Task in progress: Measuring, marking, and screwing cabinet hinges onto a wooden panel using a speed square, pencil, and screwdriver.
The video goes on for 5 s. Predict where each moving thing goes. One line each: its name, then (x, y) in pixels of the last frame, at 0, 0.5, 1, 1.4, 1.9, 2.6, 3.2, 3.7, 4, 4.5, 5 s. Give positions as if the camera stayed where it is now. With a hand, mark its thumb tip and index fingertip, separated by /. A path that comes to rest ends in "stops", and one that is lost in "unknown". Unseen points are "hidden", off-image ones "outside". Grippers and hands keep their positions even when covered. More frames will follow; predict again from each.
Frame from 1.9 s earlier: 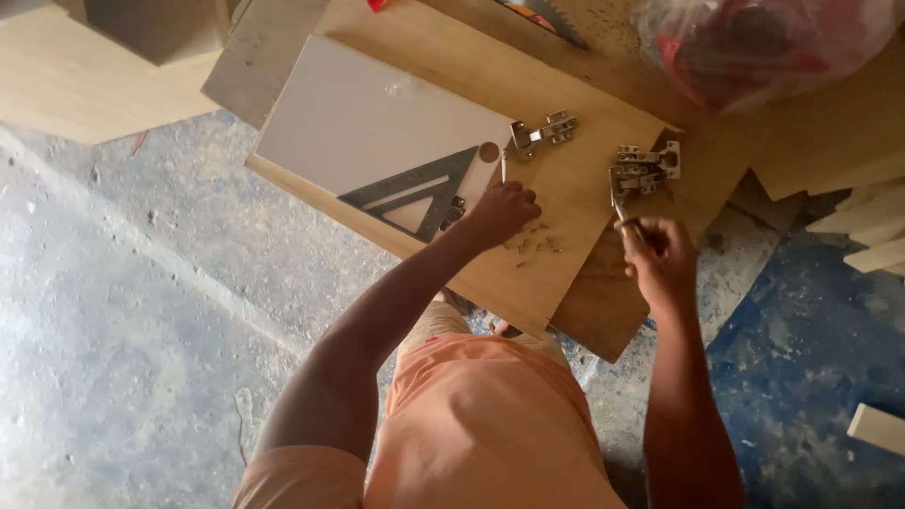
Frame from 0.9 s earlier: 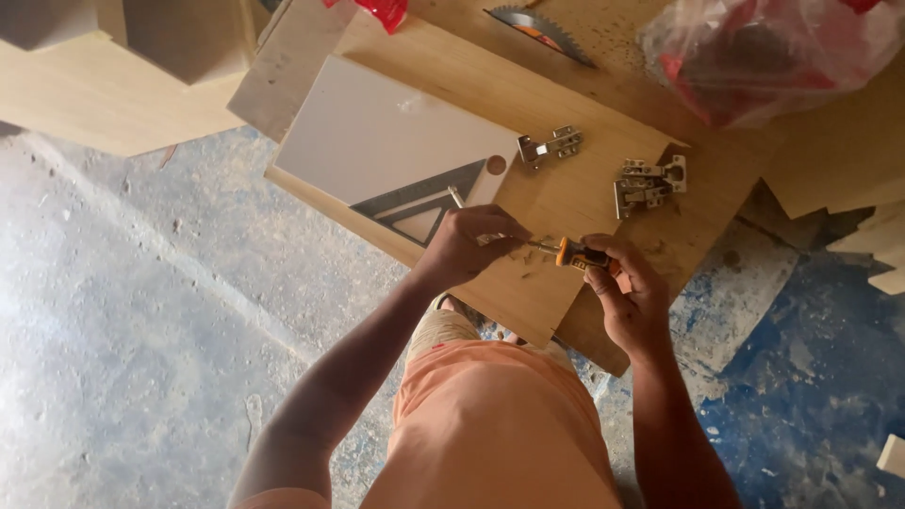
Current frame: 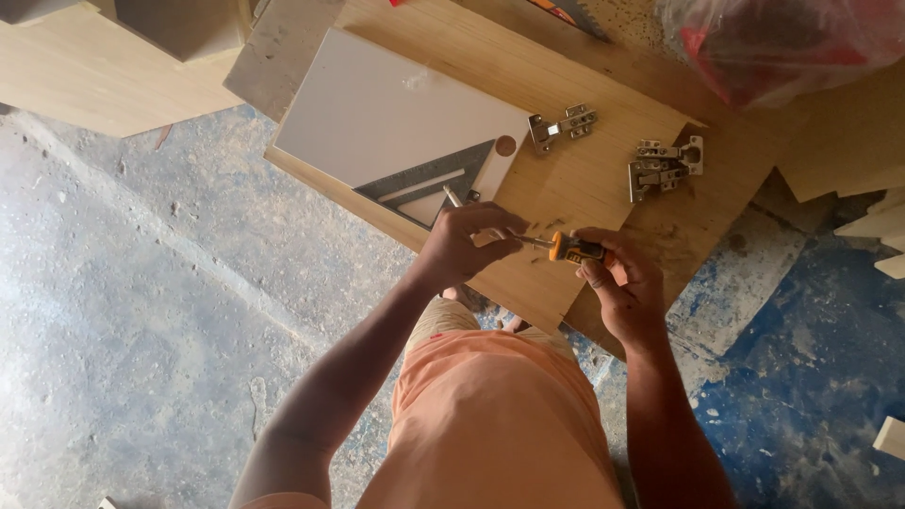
orange and black screwdriver: (564, 247) (568, 247) (572, 247) (562, 235) (480, 193) (459, 180) stops
white pencil: (452, 198) (447, 196) (459, 197) (390, 171) (428, 161) (428, 172) stops
small screw: (511, 233) (521, 238) (529, 239) (517, 223) (444, 202) hidden hidden hidden hidden hidden hidden
left hand: (523, 243)/(526, 232) (516, 238)/(520, 232) (529, 241)/(531, 235) (468, 213)/(466, 181) (469, 221)/(467, 216) (445, 256)/(459, 218) (446, 247)/(456, 215) stops
right hand: (584, 261)/(586, 235) (590, 259)/(589, 235) (595, 255)/(592, 233) (576, 250)/(585, 224) (480, 203)/(488, 177) (457, 190)/(461, 165) stops

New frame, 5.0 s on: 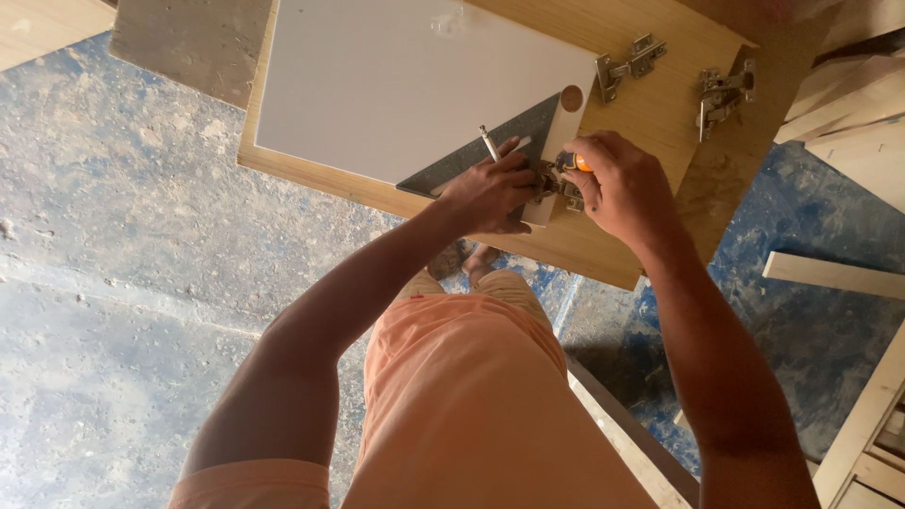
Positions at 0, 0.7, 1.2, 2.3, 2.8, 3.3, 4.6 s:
right hand: (564, 173)/(569, 146) (565, 171)/(568, 146) (563, 169)/(568, 143) (571, 173)/(563, 149) (554, 157)/(596, 165) (580, 181)/(566, 159) (548, 151)/(600, 157)

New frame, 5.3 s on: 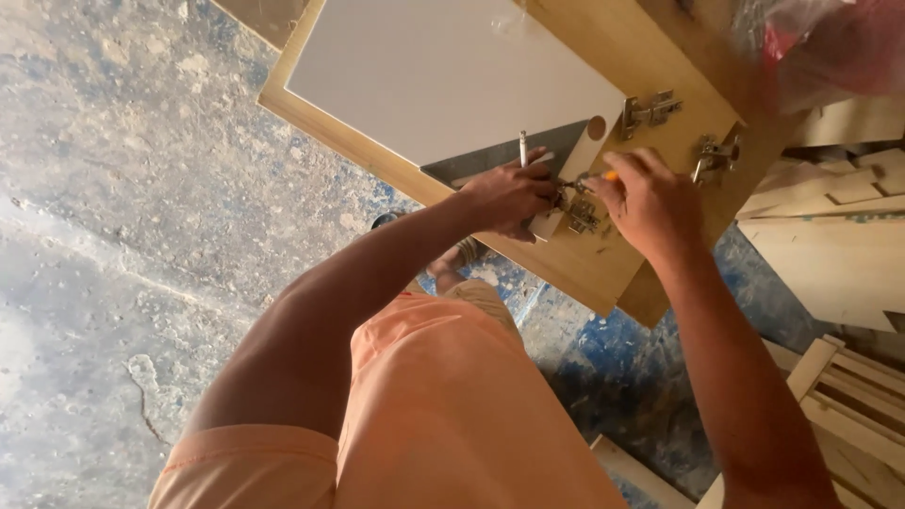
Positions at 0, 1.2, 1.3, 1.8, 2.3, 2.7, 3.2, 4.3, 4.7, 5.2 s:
orange and black screwdriver: (600, 178) (602, 183) (593, 188) (594, 179) (599, 182) (595, 190) (585, 190) (595, 182) stops
left hand: (529, 243)/(545, 212) (534, 245)/(548, 214) (535, 246)/(550, 212) (532, 243)/(546, 214) (535, 245)/(551, 210) (533, 241)/(550, 212) (532, 242)/(548, 216) (537, 244)/(549, 210) (540, 246)/(548, 211) (548, 247)/(550, 211)
right hand: (592, 178)/(610, 158) (587, 183)/(608, 159) (604, 203)/(601, 175) (589, 178)/(604, 165) (594, 168)/(633, 199) (600, 203)/(616, 193) (592, 207)/(591, 179) (578, 182)/(592, 171) (583, 169)/(619, 192) (588, 188)/(619, 196)

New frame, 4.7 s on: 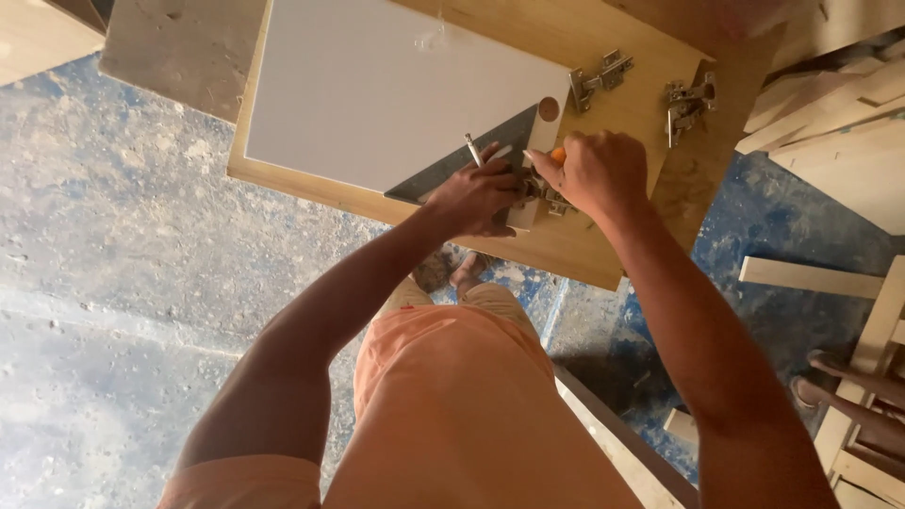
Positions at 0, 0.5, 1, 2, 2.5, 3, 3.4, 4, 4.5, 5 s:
orange and black screwdriver: (552, 158) (552, 163) (545, 167) (549, 165) (547, 169) (713, 214) (702, 267) (713, 231) (714, 233) (670, 231)
white pencil: (474, 150) (472, 150) (472, 150) (470, 151) (390, 154) (526, 168) (577, 167) (631, 196) (620, 212) (572, 205)
small screw: hidden hidden hidden hidden hidden hidden hidden (695, 204) (683, 222) (645, 220)
left hand: (520, 238)/(518, 202) (526, 237)/(521, 202) (522, 236)/(522, 200) (522, 236)/(520, 200) (481, 201)/(475, 171) (573, 220)/(590, 208) (583, 217)/(583, 214) (689, 212)/(690, 195) (678, 219)/(679, 211) (635, 217)/(643, 208)
right hand: (532, 155)/(577, 166) (545, 171)/(577, 170) (556, 182)/(548, 159) (537, 170)/(571, 164) (538, 179)/(559, 164) (747, 210)/(727, 216) (725, 268)/(708, 269) (737, 235)/(719, 219) (736, 237)/(720, 217) (691, 238)/(674, 219)

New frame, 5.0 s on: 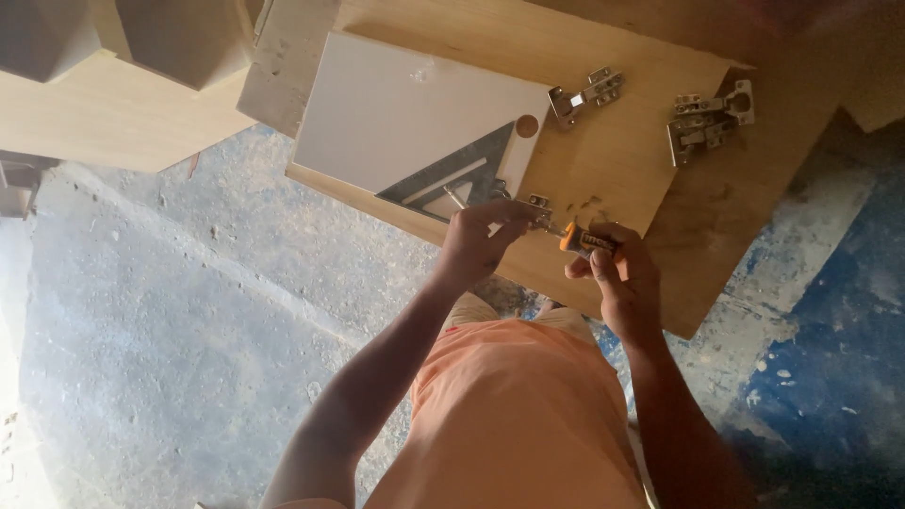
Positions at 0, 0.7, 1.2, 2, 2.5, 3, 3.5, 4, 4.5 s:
orange and black screwdriver: (580, 239) (490, 210) (485, 207) (475, 212) (497, 216) (468, 194) (458, 204) (445, 203) (455, 199)
white pencil: (455, 198) (449, 166) stops
left hand: (529, 218)/(538, 209) (487, 204)/(491, 205) (484, 203)/(488, 211) (492, 222)/(488, 210) (489, 226)/(485, 207) stops
right hand: (597, 248)/(591, 228) (485, 220)/(485, 191) (484, 216)/(481, 188) (474, 222)/(473, 195) (389, 158)/(437, 103) (432, 195)/(447, 171) (446, 199)/(473, 203) (430, 193)/(466, 222) (437, 193)/(479, 213)

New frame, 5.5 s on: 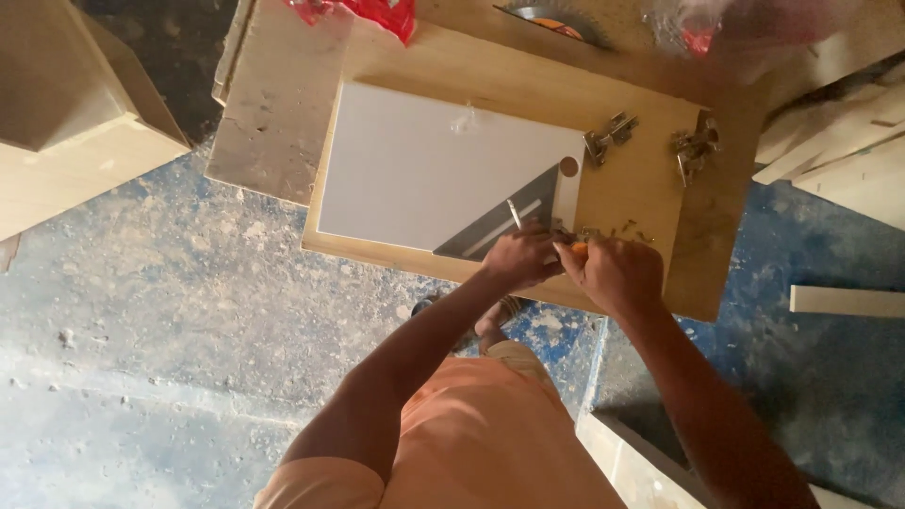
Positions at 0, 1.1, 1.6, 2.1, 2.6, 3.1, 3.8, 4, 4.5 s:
right hand: (565, 243)/(600, 263) (578, 250)/(583, 230) (574, 242)/(608, 253) (563, 245)/(599, 259) (566, 251)/(595, 253) (576, 261)/(585, 247) (565, 267)/(570, 241) (564, 262)/(574, 246) (583, 258)/(575, 236)

